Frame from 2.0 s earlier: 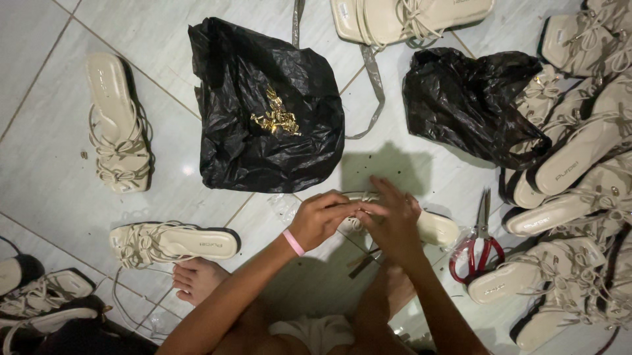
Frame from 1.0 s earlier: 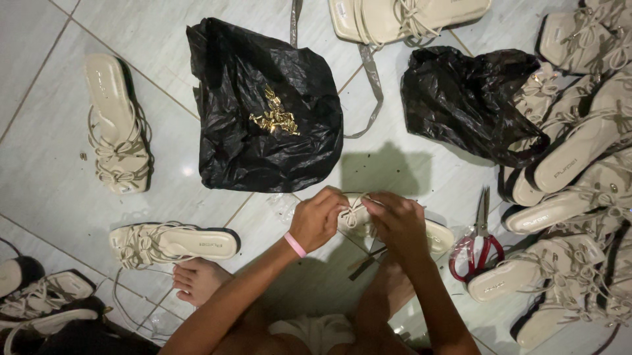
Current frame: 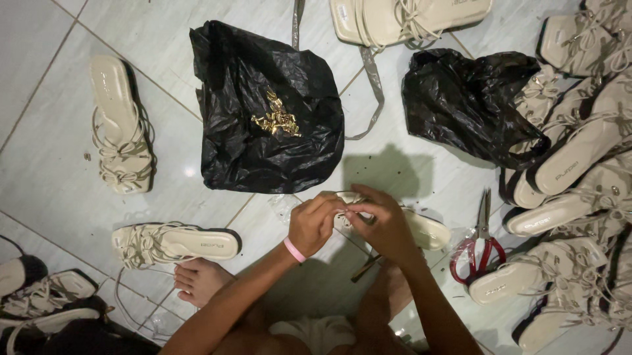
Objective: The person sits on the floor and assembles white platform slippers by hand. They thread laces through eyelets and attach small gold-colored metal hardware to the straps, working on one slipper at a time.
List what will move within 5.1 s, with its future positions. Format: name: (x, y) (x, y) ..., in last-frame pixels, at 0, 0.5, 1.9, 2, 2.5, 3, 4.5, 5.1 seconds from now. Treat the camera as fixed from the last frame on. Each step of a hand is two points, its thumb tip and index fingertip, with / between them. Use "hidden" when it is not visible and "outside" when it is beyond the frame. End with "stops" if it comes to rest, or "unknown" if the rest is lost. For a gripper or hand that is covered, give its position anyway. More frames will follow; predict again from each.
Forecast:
left hand: (334, 208)/(342, 206) (343, 210)/(347, 209) (342, 217)/(342, 216) (342, 216)/(341, 216) (342, 217)/(346, 214) (342, 216)/(345, 214) (344, 224)/(348, 221) (341, 217)/(354, 212)
right hand: (348, 214)/(350, 206) (351, 217)/(352, 212) (350, 220)/(353, 216) (351, 220)/(353, 216) (352, 220)/(355, 213) (350, 220)/(354, 216) (352, 231)/(356, 227) (358, 216)/(362, 216)

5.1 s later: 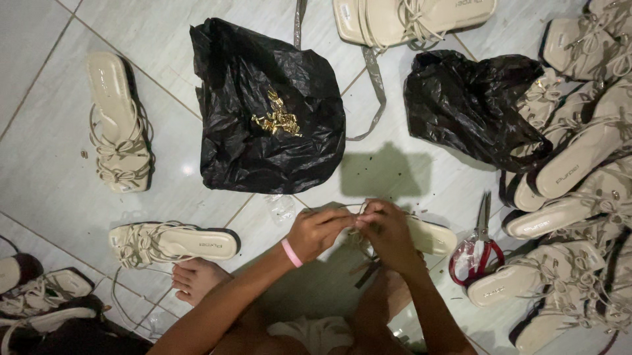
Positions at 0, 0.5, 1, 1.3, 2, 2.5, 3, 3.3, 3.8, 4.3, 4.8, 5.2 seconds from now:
cream lace-up slipper: (399, 232) (389, 224) (390, 226) (390, 227) (390, 233) (391, 232) (393, 225) (392, 219) (396, 218) (397, 214) stops
left hand: (340, 224)/(353, 220) (336, 215)/(347, 208) (333, 218)/(347, 211) (332, 219)/(345, 213) (338, 224)/(338, 221) (345, 246)/(346, 245) (345, 232)/(349, 232) (343, 200)/(338, 207) (342, 205)/(343, 206) (342, 214)/(345, 215) (343, 216)/(344, 216) (343, 218)/(343, 220)
right hand: (357, 223)/(361, 223) (352, 218)/(352, 211) (350, 223)/(348, 219) (347, 223)/(347, 222) (347, 237)/(345, 232) (352, 250)/(351, 240) (356, 234)/(352, 227) (357, 205)/(355, 197) (350, 212)/(353, 206) (352, 217)/(353, 214) (351, 219)/(350, 215) (352, 218)/(349, 217)

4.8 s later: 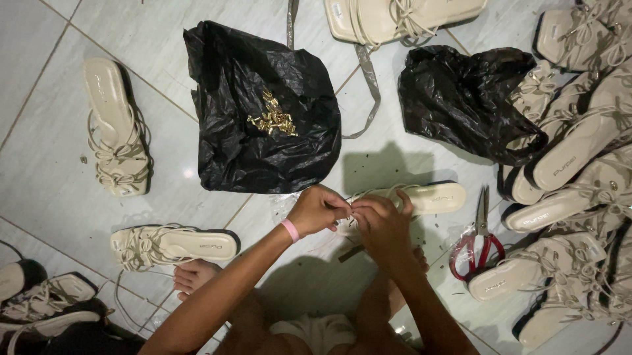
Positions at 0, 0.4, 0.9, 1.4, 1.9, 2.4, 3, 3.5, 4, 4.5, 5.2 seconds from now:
cream lace-up slipper: (403, 207) (403, 206) (409, 201) (409, 201) (407, 203) (404, 206) (405, 208) (406, 207) (415, 205) (419, 204) (422, 203)
left hand: (348, 212)/(349, 212) (348, 214)/(348, 215) (352, 222)/(350, 219) (353, 225)/(352, 221) (351, 227)/(350, 222) (348, 213)/(351, 206) (351, 214)/(355, 207) (352, 216)/(354, 211) (359, 220)/(360, 215) (360, 223)/(363, 218) (367, 222)/(367, 217)
right hand: (356, 215)/(355, 210) (357, 213)/(354, 212) (363, 220)/(357, 217) (361, 223)/(362, 213) (360, 224)/(362, 220) (359, 223)/(363, 220) (359, 223)/(362, 217) (361, 226)/(358, 217) (367, 235)/(370, 219) (373, 229)/(373, 223) (372, 228)/(376, 223)

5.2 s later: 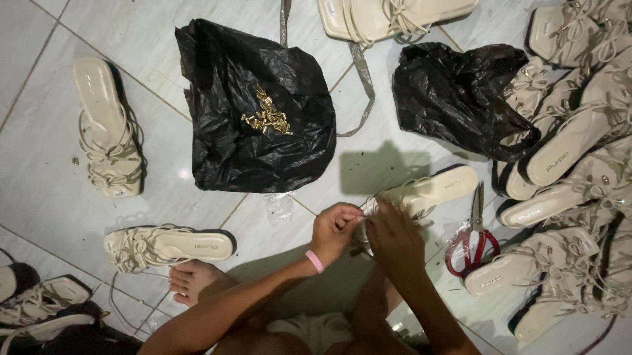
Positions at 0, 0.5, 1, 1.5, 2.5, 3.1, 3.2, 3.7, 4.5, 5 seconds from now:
cream lace-up slipper: (419, 197) (412, 190) (404, 188) (405, 188) (409, 176) (402, 181) (399, 183) (381, 183) (366, 183) (364, 183)
left hand: (364, 217)/(364, 211) (357, 217)/(357, 214) (349, 210)/(348, 204) (348, 209)/(346, 209) (360, 214)/(360, 203) (347, 206)/(353, 204) (340, 203)/(346, 204) (322, 200)/(325, 199) (314, 204)/(318, 202) (311, 205)/(312, 203)
right hand: (369, 223)/(373, 218) (362, 227)/(361, 222) (358, 217)/(361, 212) (358, 219)/(357, 210) (383, 221)/(392, 209) (353, 215)/(365, 202) (345, 216)/(358, 202) (333, 208)/(332, 194) (320, 209)/(321, 203) (320, 206)/(322, 201)

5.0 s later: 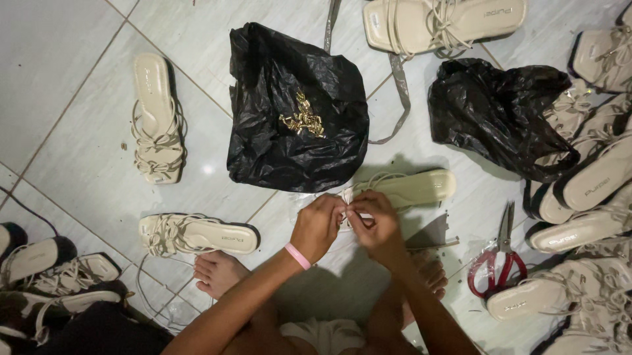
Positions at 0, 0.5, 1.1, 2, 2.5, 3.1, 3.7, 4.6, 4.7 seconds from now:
left hand: (341, 209)/(342, 208) (341, 208)/(345, 208) (344, 212)/(346, 210) (339, 213)/(342, 208) (332, 214)/(335, 211) (327, 214)/(332, 211) stops
right hand: (349, 212)/(352, 207) (348, 214)/(350, 210) (349, 217)/(351, 212) (348, 215)/(346, 214) (339, 216)/(339, 209) (336, 217)/(336, 207) (337, 214)/(335, 204) (339, 215)/(341, 208) (339, 215)/(341, 206)

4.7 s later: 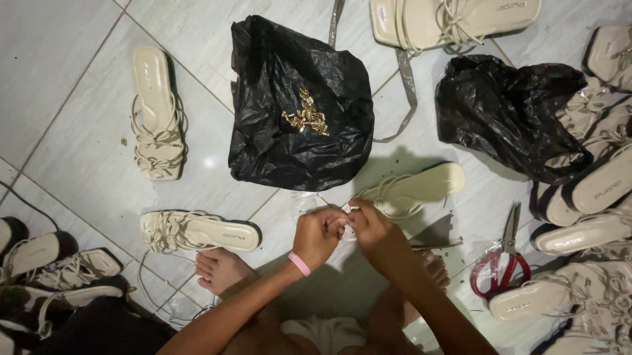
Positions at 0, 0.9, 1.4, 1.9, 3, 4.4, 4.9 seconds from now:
left hand: (341, 219)/(346, 219) (346, 220)/(350, 221) (325, 206)/(326, 199) (315, 206)/(315, 198) (348, 227)/(350, 218) (344, 206)/(348, 204) (346, 209)/(350, 206)
right hand: (354, 222)/(357, 213) (360, 222)/(361, 215) (360, 222)/(361, 217) (359, 227)/(359, 224) (373, 213)/(375, 207) (357, 217)/(357, 207) (356, 218)/(357, 210)

